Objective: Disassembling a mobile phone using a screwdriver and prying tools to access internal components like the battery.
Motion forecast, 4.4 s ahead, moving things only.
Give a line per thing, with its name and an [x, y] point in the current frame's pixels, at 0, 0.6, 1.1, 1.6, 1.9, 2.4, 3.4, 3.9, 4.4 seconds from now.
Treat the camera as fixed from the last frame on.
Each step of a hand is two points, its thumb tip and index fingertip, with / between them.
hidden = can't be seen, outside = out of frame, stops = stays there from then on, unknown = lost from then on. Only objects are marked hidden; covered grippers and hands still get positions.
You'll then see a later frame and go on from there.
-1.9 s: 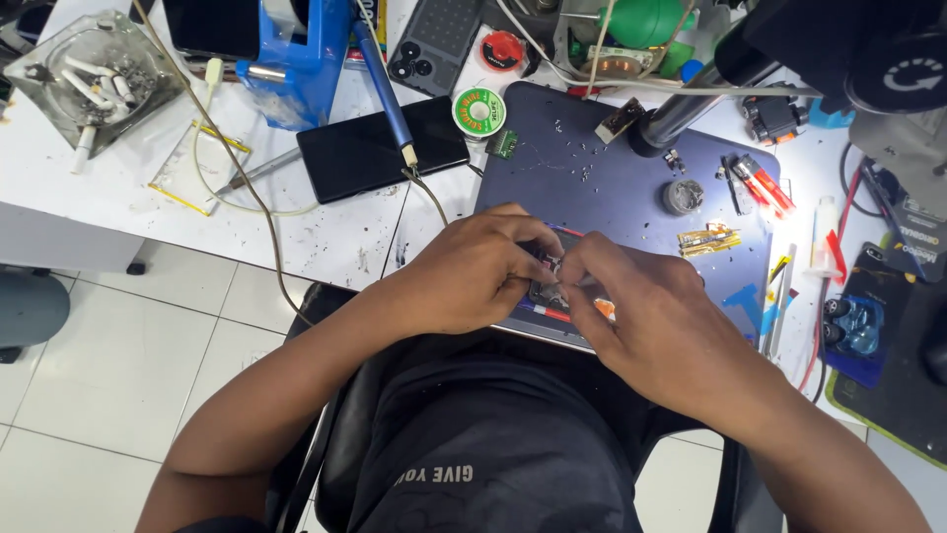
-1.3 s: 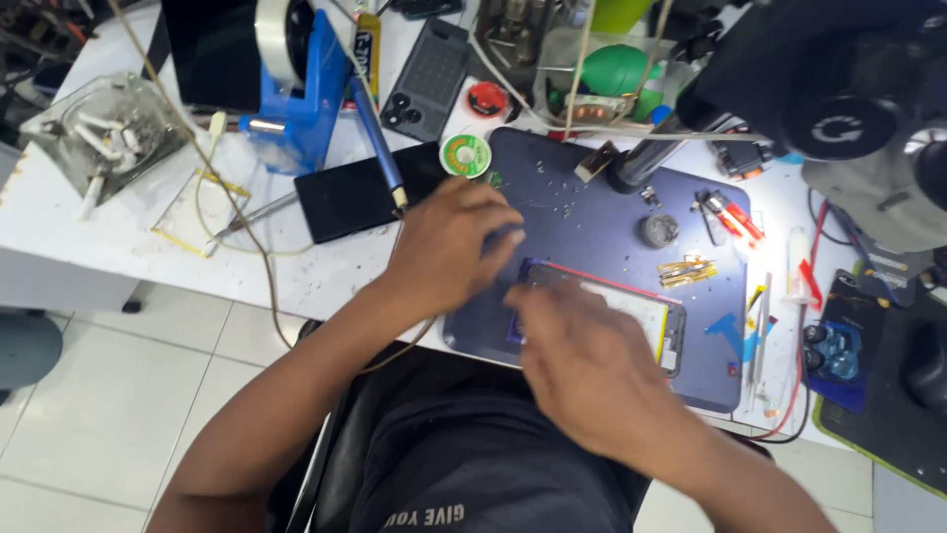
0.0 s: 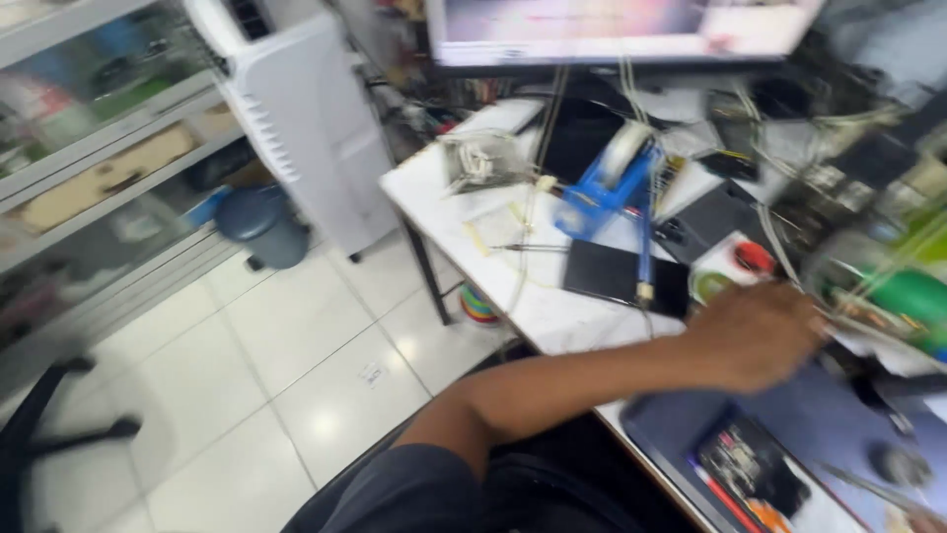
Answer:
silver precision screwdriver with red cap: [885, 493] [933, 516] outside outside outside outside hidden hidden outside
left hand: [835, 360]/[815, 364] [863, 415]/[871, 443] [862, 427]/[860, 440] [875, 436]/[851, 457] [876, 438]/[853, 463] [883, 438]/[856, 461] [836, 446]/[854, 445] [826, 497]/[839, 475] outside/[803, 479]

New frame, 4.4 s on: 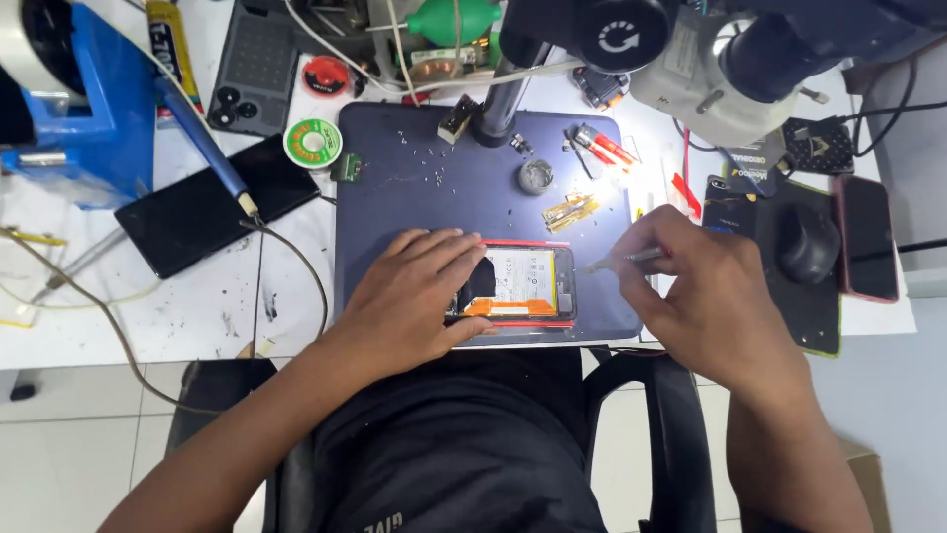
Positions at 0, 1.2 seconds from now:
silver precision screwdriver with red cap: [639, 258] [609, 263]
left hand: [488, 325]/[481, 244] [390, 148]/[384, 145]
right hand: [621, 265]/[629, 263] [625, 246]/[608, 225]

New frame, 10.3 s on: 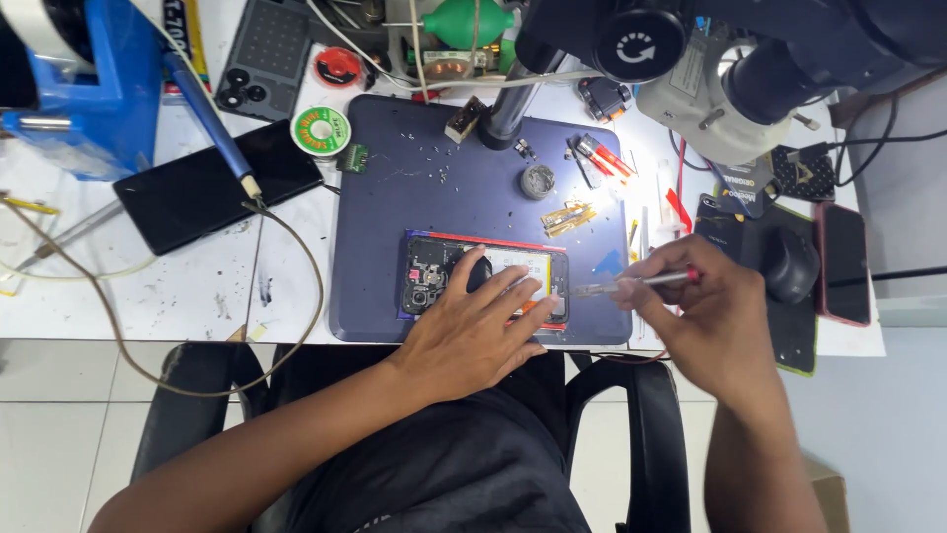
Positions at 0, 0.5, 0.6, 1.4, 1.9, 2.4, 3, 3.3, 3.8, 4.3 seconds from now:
silver precision screwdriver with red cap: [645, 281] [630, 285] [630, 287] [622, 284] [612, 285] [613, 298] [663, 287] [631, 291] [621, 288] [645, 306]
left hand: [541, 344]/[550, 302] [543, 339]/[542, 303] [543, 338]/[542, 303] [543, 343]/[548, 299] [388, 140]/[386, 143] [408, 132]/[405, 132] [502, 211]/[513, 232] [518, 227]/[521, 258] [530, 236]/[530, 254] [548, 324]/[542, 291]
right hand: [621, 279]/[640, 275] [637, 277]/[650, 281] [635, 279]/[648, 283] [608, 297]/[618, 283] [625, 283]/[610, 244] [610, 276]/[602, 240] [635, 284]/[681, 288] [613, 287]/[650, 293] [605, 286]/[638, 291] [638, 318]/[635, 307]

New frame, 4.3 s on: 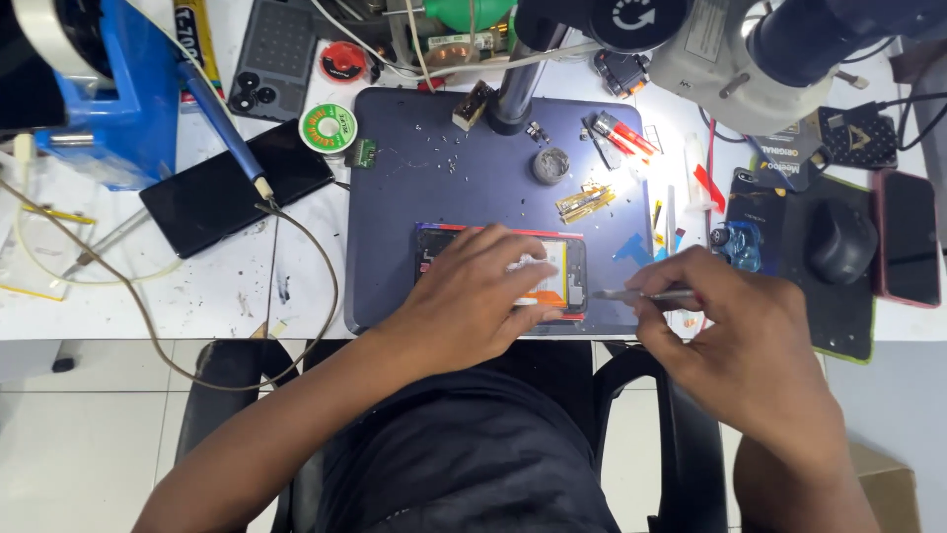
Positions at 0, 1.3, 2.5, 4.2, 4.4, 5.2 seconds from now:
silver precision screwdriver with red cap: [651, 296] [608, 297] [622, 302] hidden hidden [649, 279]
left hand: [551, 316]/[545, 282] [514, 259]/[504, 238] [419, 116]/[392, 125] [533, 212]/[550, 204] [534, 233]/[544, 233] [558, 250]/[569, 257]
right hand: [645, 308]/[641, 297] [625, 309]/[612, 260] [603, 308]/[625, 272] unknown

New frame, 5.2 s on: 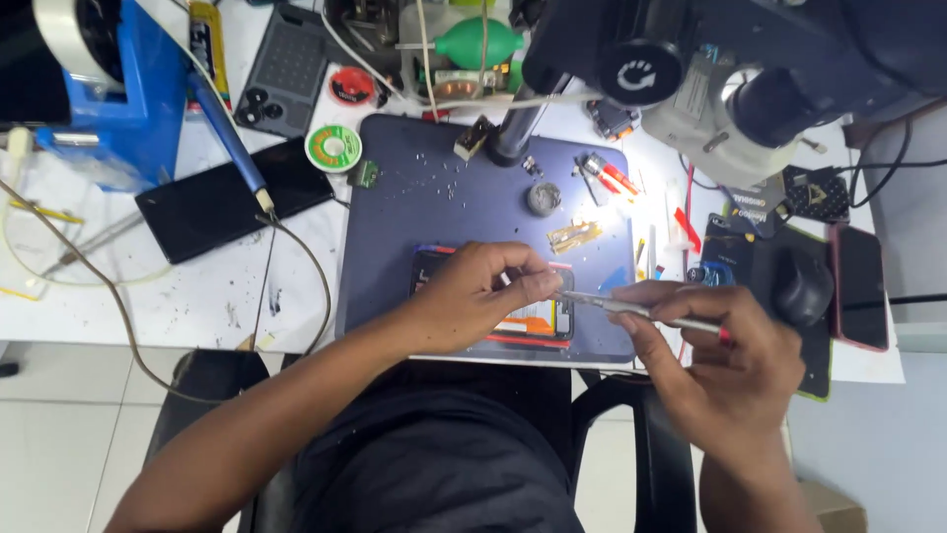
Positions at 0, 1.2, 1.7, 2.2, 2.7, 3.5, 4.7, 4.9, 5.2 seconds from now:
silver precision screwdriver with red cap: [648, 312] [593, 263] [595, 265] [598, 268] [588, 305] [578, 313] [664, 274] [635, 278] [626, 271]
left hand: [560, 279]/[568, 285] [408, 171]/[402, 167] [410, 147]/[410, 152] [458, 228]/[467, 229] [491, 254]/[501, 262] [483, 249]/[495, 260] [527, 339]/[515, 298] stops
right hand: [625, 308]/[661, 312] [616, 257]/[599, 227] [602, 251]/[598, 233] [594, 278]/[618, 277] [575, 306]/[612, 311] [571, 310]/[606, 326] [639, 281]/[645, 277] [625, 282]/[625, 282] [610, 272]/[625, 277]

